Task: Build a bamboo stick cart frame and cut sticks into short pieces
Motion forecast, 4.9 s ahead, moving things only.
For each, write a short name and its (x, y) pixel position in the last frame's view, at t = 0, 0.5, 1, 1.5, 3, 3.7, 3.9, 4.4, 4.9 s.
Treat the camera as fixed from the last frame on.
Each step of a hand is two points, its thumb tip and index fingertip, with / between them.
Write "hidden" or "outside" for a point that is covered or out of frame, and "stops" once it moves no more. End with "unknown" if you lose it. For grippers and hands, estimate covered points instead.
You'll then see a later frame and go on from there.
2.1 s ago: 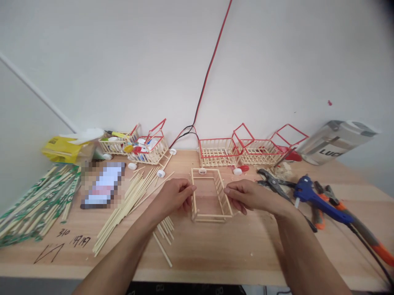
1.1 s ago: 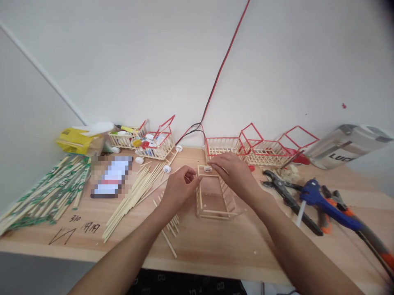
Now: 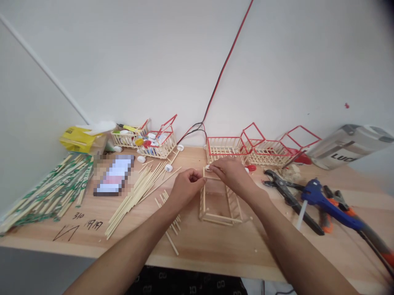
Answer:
left hand: (206, 180)/(202, 181) (206, 180)/(205, 179) (207, 181)/(205, 179) (207, 180)/(205, 179) (205, 179)/(209, 175) (203, 178)/(204, 170) (204, 178)/(205, 169) (207, 180)/(203, 177) (206, 177)/(200, 173)
right hand: (211, 168)/(212, 173) (211, 168)/(211, 172) (212, 168)/(213, 173) (212, 169)/(214, 174) (212, 172)/(213, 174) (236, 155)/(229, 154) (225, 162)/(220, 162) (238, 164)/(243, 181) (233, 181)/(237, 192)

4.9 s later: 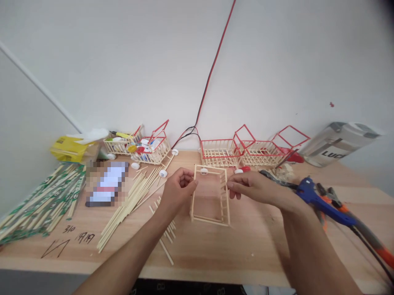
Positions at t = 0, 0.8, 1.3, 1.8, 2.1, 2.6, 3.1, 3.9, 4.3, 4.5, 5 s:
bamboo stick cart frame: (210, 195) (206, 180) (208, 184) (207, 182) (204, 177) (207, 173) (207, 171) (206, 170) (202, 168) (201, 170) (201, 171)
left hand: (199, 182)/(194, 178) (188, 172)/(183, 169) (190, 173)/(187, 170) (189, 171)/(185, 163) (184, 170)/(181, 169) (184, 171)/(185, 172) (198, 183)/(197, 181) (186, 174)/(190, 167) (187, 169)/(197, 174) (182, 166)/(192, 173) (181, 166)/(187, 174)
right hand: (226, 184)/(231, 196) (239, 179)/(233, 186) (226, 187)/(225, 186) (216, 188)/(217, 192) (212, 192)/(212, 192) (211, 187)/(213, 188) (209, 181)/(214, 188) (209, 182)/(211, 186) (207, 184)/(208, 189) (206, 188)/(206, 190) (206, 190)/(204, 191)

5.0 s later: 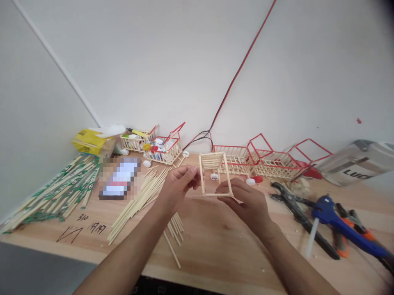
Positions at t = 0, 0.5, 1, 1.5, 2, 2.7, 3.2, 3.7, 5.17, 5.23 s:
bamboo stick cart frame: (215, 175) (220, 169) (214, 175) (218, 197) (219, 199) stops
medium-length bamboo stick: (172, 250) (172, 250) (172, 250) (172, 250) (172, 250) (172, 250) (178, 240) (186, 213) (175, 222) (175, 222)
pile of long bamboo sticks: (139, 199) (139, 199) (139, 199) (139, 199) (139, 199) (139, 199) (139, 199) (139, 199) (146, 197) (148, 197)
left hand: (198, 169)/(202, 177) (192, 168)/(193, 161) (191, 174)/(191, 172) (198, 182)/(197, 181) (200, 182)/(200, 184) (187, 204)/(194, 191) (175, 225)/(181, 218) (181, 206)/(183, 205) (146, 199)/(151, 189) (148, 194)/(151, 184)
right hand: (220, 195)/(218, 197) (233, 181)/(229, 185) (230, 184)/(228, 190) (251, 186)/(257, 197) (245, 179)/(246, 191) (252, 174)/(252, 184) (247, 176)/(251, 188) (252, 175)/(252, 184) (247, 176)/(251, 187) (247, 176)/(251, 187)

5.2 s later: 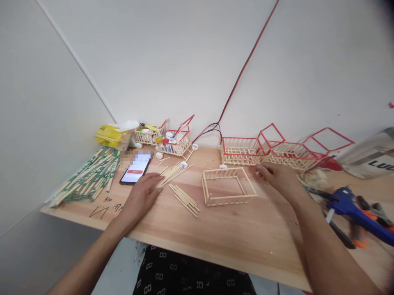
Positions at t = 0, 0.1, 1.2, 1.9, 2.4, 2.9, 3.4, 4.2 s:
bunch of short bamboo pieces: hidden hidden hidden (168, 159) (168, 162) (168, 166) (225, 166) (199, 146)
pile of long bamboo sticks: (161, 180) (163, 179) (145, 191) stops
left hand: (160, 185)/(164, 177) (161, 180)/(164, 172) (169, 163)/(167, 161) (167, 162)/(165, 164) (173, 168)/(173, 172) (180, 170)/(172, 175) (241, 170)/(233, 175) (207, 144)/(213, 145)
right hand: (257, 166)/(260, 177) (257, 166)/(260, 177) (257, 166)/(259, 176) (257, 167)/(259, 176) (257, 166)/(261, 178) (258, 164)/(259, 174) (246, 166)/(240, 165) (246, 174)/(242, 175)

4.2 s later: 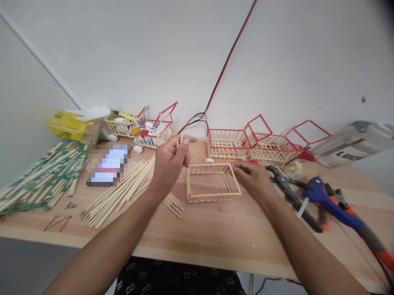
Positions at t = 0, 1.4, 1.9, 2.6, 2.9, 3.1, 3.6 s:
bunch of short bamboo pieces: (180, 141) (179, 142) (173, 145) (190, 153) (206, 149) (205, 148) (206, 153)
left hand: (190, 139)/(197, 140) (188, 139)/(195, 142) (169, 131)/(184, 135) (189, 133)/(210, 137) (210, 158)/(216, 150) (212, 160)/(215, 163) (212, 160)/(213, 166)
right hand: (231, 169)/(228, 169) (230, 168)/(226, 170) (243, 147)/(240, 152) (191, 148)/(193, 154) (206, 148)/(210, 153) (204, 152)/(208, 158) (216, 149)/(203, 146)

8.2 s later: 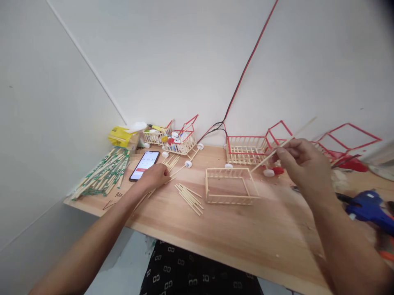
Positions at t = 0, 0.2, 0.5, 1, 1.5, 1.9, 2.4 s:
long bamboo stick: (283, 145) (290, 143) (288, 144) (299, 142) (302, 145) (299, 146) (297, 146)
short bamboo piece: hidden hidden hidden (159, 172) (151, 170) hidden hidden
left hand: (167, 177)/(167, 178) (168, 178)/(168, 179) (171, 180)/(170, 182) (166, 174)/(164, 176) (160, 173)/(158, 173) (161, 183)/(157, 178) (155, 176)/(153, 179)
right hand: (277, 151)/(280, 152) (282, 150)/(285, 150) (280, 151)/(285, 150) (292, 147)/(298, 147) (296, 147)/(304, 144) (295, 148)/(301, 145) (292, 149)/(299, 146)

